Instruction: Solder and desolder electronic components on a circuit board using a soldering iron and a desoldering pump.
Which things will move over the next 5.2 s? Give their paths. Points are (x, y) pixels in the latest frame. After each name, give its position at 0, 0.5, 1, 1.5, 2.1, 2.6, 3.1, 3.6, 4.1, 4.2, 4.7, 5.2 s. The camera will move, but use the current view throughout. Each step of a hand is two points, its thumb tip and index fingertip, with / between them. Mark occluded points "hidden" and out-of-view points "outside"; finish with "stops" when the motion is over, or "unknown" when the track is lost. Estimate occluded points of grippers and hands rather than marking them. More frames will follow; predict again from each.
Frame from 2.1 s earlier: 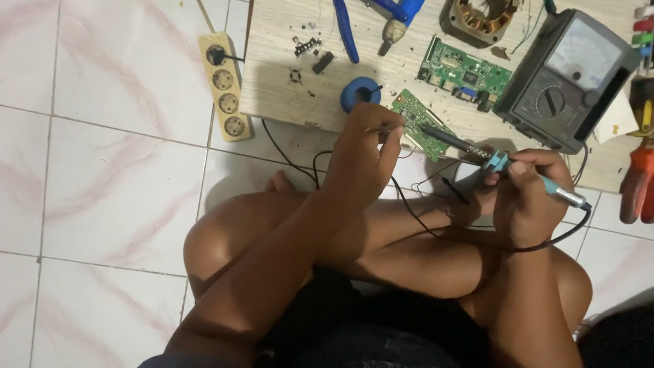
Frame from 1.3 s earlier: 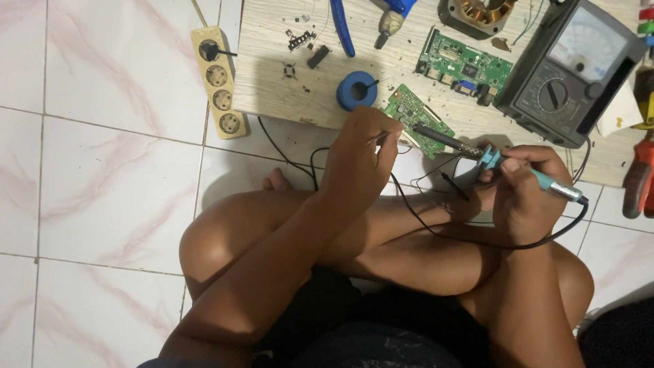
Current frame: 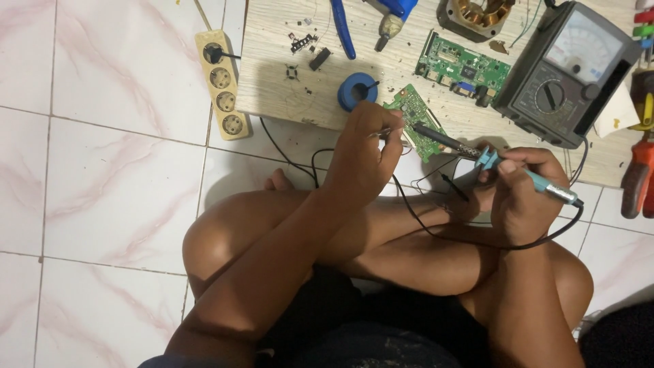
metal tweezers: (382, 134) (386, 133) (387, 145) (390, 146) (395, 149) (388, 148) stops
left hand: (394, 133)/(395, 128) (397, 133)/(399, 127) (399, 135)/(404, 136) (398, 138)/(406, 135) (396, 145)/(407, 138) (395, 138)/(406, 137) (394, 139)/(405, 135) (397, 143)/(405, 141) (396, 144)/(403, 144) stops

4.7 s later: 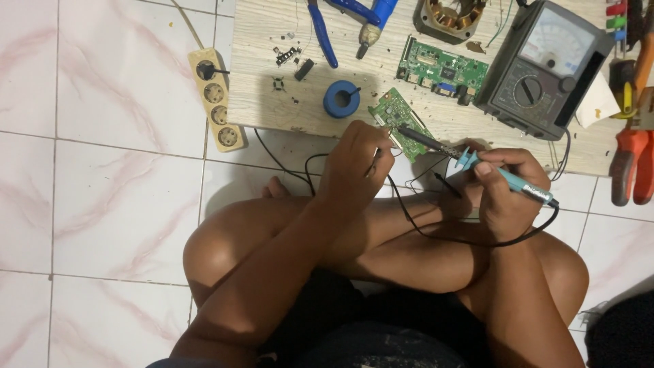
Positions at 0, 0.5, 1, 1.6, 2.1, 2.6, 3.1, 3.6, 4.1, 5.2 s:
metal tweezers: (375, 156) (371, 153) (367, 151) (364, 144) (368, 150) (369, 152) (368, 149) (375, 154) (363, 145) (292, 91)
left hand: (377, 145)/(384, 148) (382, 137)/(382, 148) (382, 134)/(376, 149) (379, 137)/(375, 135) (382, 142)/(378, 146) (382, 135)/(378, 150) (380, 139)/(375, 148) (382, 141)/(384, 150) (381, 133)/(375, 140) (307, 79)/(304, 76)

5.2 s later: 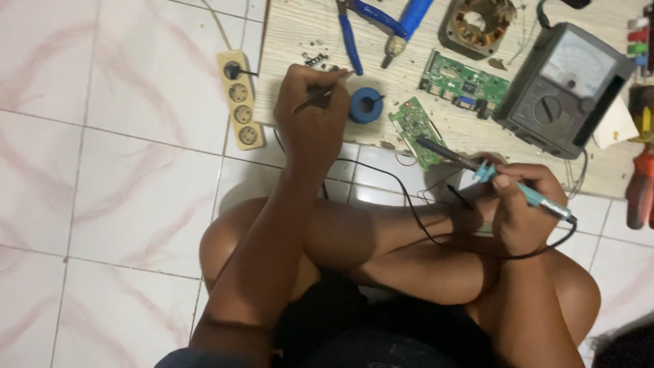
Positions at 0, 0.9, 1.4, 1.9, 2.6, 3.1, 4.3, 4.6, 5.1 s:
metal tweezers: (322, 94) (314, 83) (309, 81) (384, 145) (383, 146) (386, 147) (394, 154) stops
left hand: (337, 84)/(335, 80) (330, 75)/(325, 70) (330, 68)/(321, 65) (396, 139)/(398, 144) (397, 141)/(397, 142) (396, 141)/(399, 145) (399, 150)/(402, 145) (398, 149)/(402, 146) (398, 144)/(401, 150)

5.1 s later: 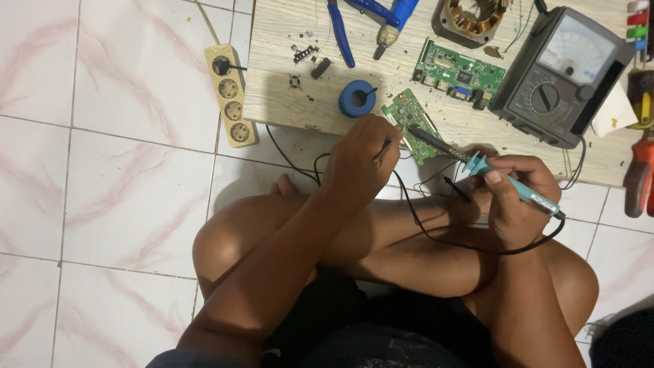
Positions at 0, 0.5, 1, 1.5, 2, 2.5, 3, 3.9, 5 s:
metal tweezers: (385, 146) (388, 150) (387, 146) (386, 147) (385, 146) (386, 150) (385, 149) (307, 92) (283, 76)
left hand: (391, 138)/(394, 145) (393, 145)/(396, 141) (390, 143)/(394, 144) (387, 144)/(395, 142) (391, 139)/(394, 142) (387, 141)/(397, 144) (386, 141)/(396, 144) (334, 77)/(322, 73) (310, 68)/(304, 64)

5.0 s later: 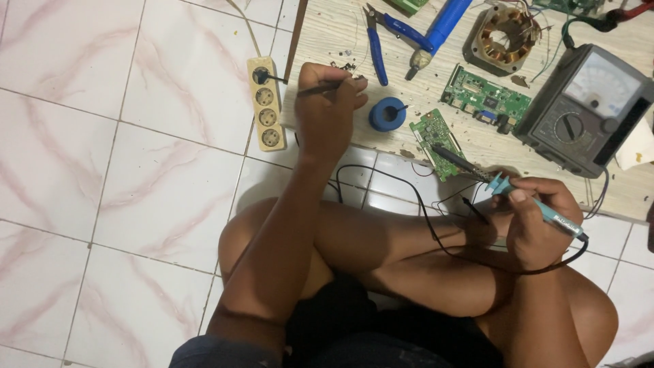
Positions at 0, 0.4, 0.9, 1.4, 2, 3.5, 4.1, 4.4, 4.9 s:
metal tweezers: (325, 87) (313, 86) (372, 101) (372, 97) (394, 106) (413, 121) (386, 88) (386, 89) (395, 107)
blue solder wire spool: (387, 114) (387, 114) (389, 113) (389, 113) (394, 128) (417, 137) (395, 110) (387, 113) (388, 113)
left hand: (350, 82)/(345, 78) (337, 71)/(335, 72) (392, 130)/(382, 102) (387, 131)/(380, 99) (401, 147)/(390, 114) (431, 156)/(407, 146) (403, 130)/(387, 98) (391, 131)/(384, 99) (412, 114)/(411, 110)

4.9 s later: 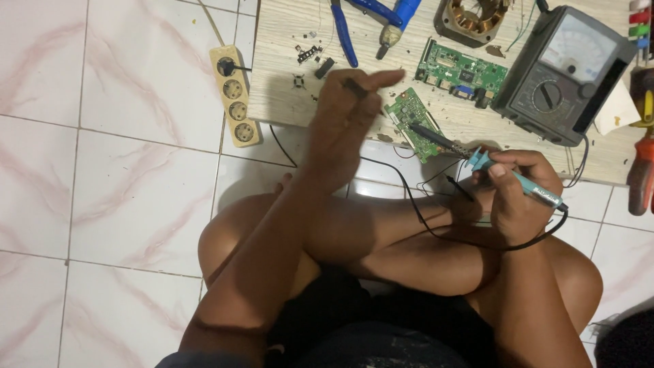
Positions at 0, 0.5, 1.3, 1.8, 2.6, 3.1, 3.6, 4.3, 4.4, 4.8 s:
metal tweezers: (360, 92) (387, 125) (379, 146) (383, 151) (382, 160) (375, 151) (375, 149) (376, 138) (378, 136) (370, 128)
left hand: (377, 99)/(378, 94) (397, 126)/(411, 113) (394, 141)/(407, 127) (391, 142)/(408, 129) (402, 142)/(413, 134) (387, 144)/(405, 130) (387, 141)/(405, 131) (392, 134)/(400, 124) (391, 131)/(401, 124) (389, 125)/(394, 116)

